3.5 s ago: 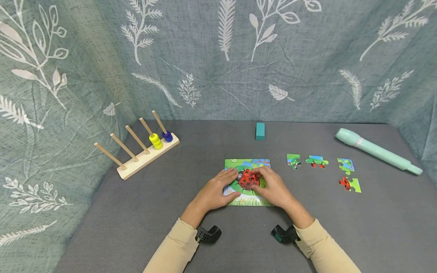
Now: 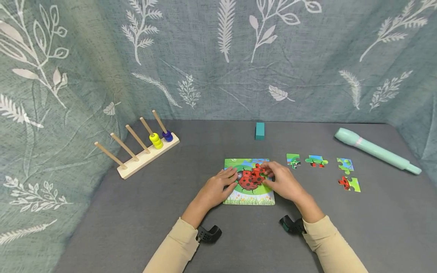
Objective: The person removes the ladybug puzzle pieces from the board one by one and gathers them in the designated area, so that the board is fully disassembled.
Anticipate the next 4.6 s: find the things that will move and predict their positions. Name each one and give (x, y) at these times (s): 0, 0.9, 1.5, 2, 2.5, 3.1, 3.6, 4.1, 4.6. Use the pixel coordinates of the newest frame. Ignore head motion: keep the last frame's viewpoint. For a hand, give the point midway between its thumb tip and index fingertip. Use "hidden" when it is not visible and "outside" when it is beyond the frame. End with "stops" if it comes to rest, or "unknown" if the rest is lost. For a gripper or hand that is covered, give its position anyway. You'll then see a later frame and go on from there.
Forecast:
red spotted ladybug body puzzle piece: (259, 174) (289, 175) (323, 176) stops
right hand: (251, 173) (281, 173) (313, 176) (311, 176) (311, 176) (302, 172) (280, 175) (249, 178) (230, 176)

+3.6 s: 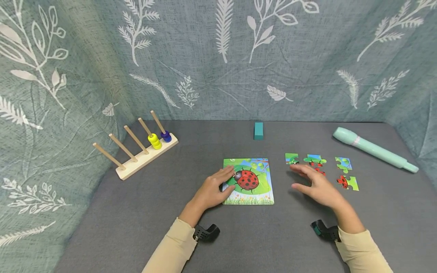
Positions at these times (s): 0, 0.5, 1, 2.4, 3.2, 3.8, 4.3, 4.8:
ladybug head puzzle piece: (236, 177) (236, 177) (236, 177) (235, 178) (253, 171) (290, 172) (298, 175) (298, 176)
right hand: (279, 175) (248, 178) (229, 177) (228, 179) (243, 171) (280, 171) (288, 175) (289, 174)

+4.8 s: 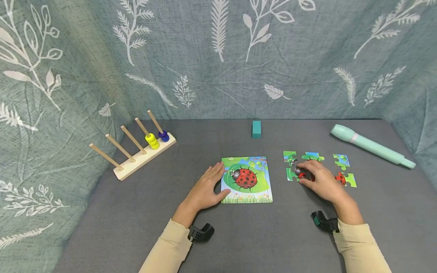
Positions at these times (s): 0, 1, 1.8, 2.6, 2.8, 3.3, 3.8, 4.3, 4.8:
lime green and white corner puzzle piece: (263, 193) (262, 193) (263, 192) (265, 184) (275, 182) (311, 183) (345, 192) (352, 199) (351, 199)
right hand: (287, 172) (253, 188) (253, 190) (259, 184) (268, 182) (302, 183) (334, 190) (341, 197) (342, 196)

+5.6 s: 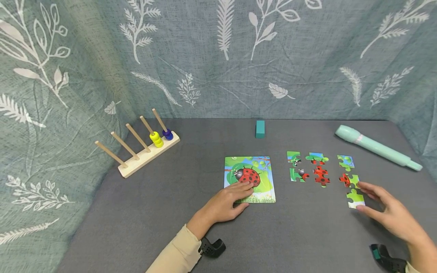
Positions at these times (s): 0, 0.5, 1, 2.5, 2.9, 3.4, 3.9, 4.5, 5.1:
green and white edge puzzle piece with ladybug legs: (251, 196) (251, 196) (251, 196) (250, 192) (249, 191) (257, 187) (291, 191) (326, 197) (328, 198)
right hand: (343, 192) (309, 190) (270, 185) (243, 190) (243, 188) (251, 185) (284, 188) (316, 194) (318, 196)

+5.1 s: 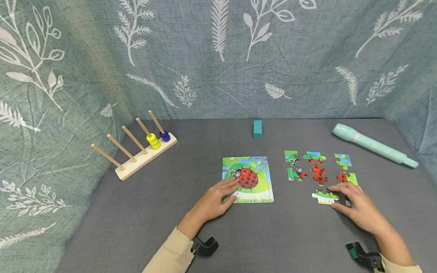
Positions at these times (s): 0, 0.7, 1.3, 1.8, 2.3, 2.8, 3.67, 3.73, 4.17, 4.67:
green and white corner puzzle piece: hidden hidden hidden (231, 193) (231, 193) (232, 193) (238, 187) (240, 186) (259, 184) (285, 187)
left hand: (230, 188) (230, 189) (229, 188) (219, 185) stops
right hand: (316, 195) (314, 190) (283, 187) (245, 188) (228, 188) (227, 191) (229, 186) (231, 186) (250, 184) (274, 186)

